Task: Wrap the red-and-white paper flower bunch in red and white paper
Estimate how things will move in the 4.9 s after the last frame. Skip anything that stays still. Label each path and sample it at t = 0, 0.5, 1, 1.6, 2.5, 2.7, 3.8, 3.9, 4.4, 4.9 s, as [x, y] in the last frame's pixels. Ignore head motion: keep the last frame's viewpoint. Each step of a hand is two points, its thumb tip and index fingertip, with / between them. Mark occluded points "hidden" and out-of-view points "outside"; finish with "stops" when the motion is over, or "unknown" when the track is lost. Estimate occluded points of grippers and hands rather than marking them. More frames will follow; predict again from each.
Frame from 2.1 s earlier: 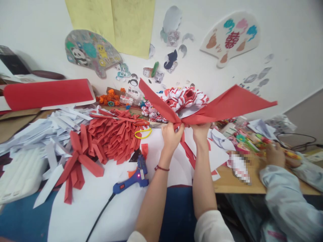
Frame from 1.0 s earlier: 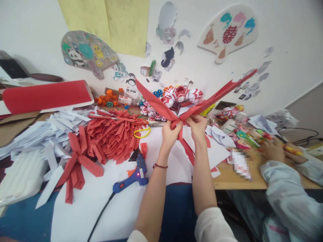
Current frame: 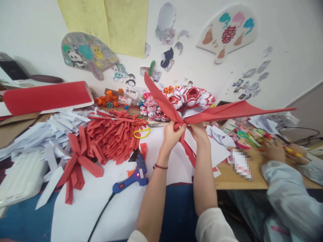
left hand: [185, 124]/[182, 124] [182, 121]/[178, 122] [180, 120]/[180, 120] [181, 121]/[178, 119] [180, 121]/[176, 119] [180, 121]/[176, 119] [186, 123]/[183, 121] [186, 124]/[183, 121] [179, 120]/[185, 126] [188, 125]/[184, 126]
right hand: [185, 119]/[187, 117] [186, 124]/[189, 118] [185, 119]/[188, 114] [187, 120]/[188, 114] [184, 124]/[188, 112] [185, 125]/[189, 113] [189, 126]/[188, 118] stops

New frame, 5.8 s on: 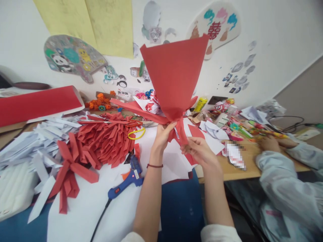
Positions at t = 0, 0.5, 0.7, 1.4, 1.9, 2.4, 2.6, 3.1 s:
red-and-white paper flower bouquet with wrapping: [172, 99] [169, 101] [169, 103] [174, 104] [178, 107] [181, 107] [179, 107] [174, 109]
left hand: [177, 121]/[176, 119] [176, 120]/[175, 118] [176, 120]/[174, 119] [178, 122]/[175, 124] [180, 125]/[178, 127] [182, 126]/[179, 126] [181, 126]/[179, 126] [174, 127]/[173, 127]
right hand: [187, 139]/[182, 145] [189, 136]/[188, 136] [191, 132]/[190, 134] [187, 127]/[187, 123] [182, 127]/[180, 127] [185, 125]/[187, 120] [183, 125]/[185, 120] [177, 124]/[180, 119]

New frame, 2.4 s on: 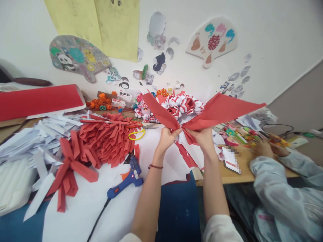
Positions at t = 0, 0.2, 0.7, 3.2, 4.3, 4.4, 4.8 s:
red-and-white paper flower bouquet with wrapping: [182, 111] [180, 111] [174, 113] hidden [178, 121] [177, 121] [173, 121]
blue hot glue gun: [132, 176] [132, 176] [132, 176] [134, 173] [142, 174] stops
left hand: [182, 129]/[180, 129] [182, 129]/[179, 129] [174, 130]/[173, 129] [133, 181]/[130, 169] [135, 182]/[135, 168] stops
right hand: [185, 128]/[187, 124] [184, 128]/[185, 124] [177, 127]/[181, 122] unknown

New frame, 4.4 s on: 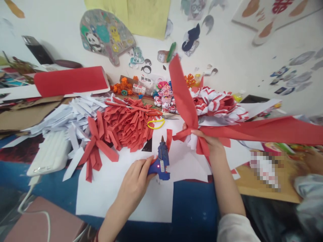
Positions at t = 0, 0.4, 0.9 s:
red-and-white paper flower bouquet with wrapping: [210, 113] [205, 112] [200, 112]

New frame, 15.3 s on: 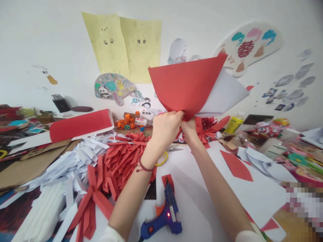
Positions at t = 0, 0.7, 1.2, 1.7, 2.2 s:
red-and-white paper flower bouquet with wrapping: [192, 91] [189, 93] [189, 93] [186, 103] [193, 103]
left hand: [180, 116]/[181, 116] [180, 120]/[180, 119] [179, 117]/[182, 116] [182, 108]/[180, 91] [178, 194]/[165, 193]
right hand: [178, 117]/[182, 114] [179, 115]/[180, 118] [176, 117]/[180, 117] [172, 120]/[173, 118] [181, 119]/[184, 116]

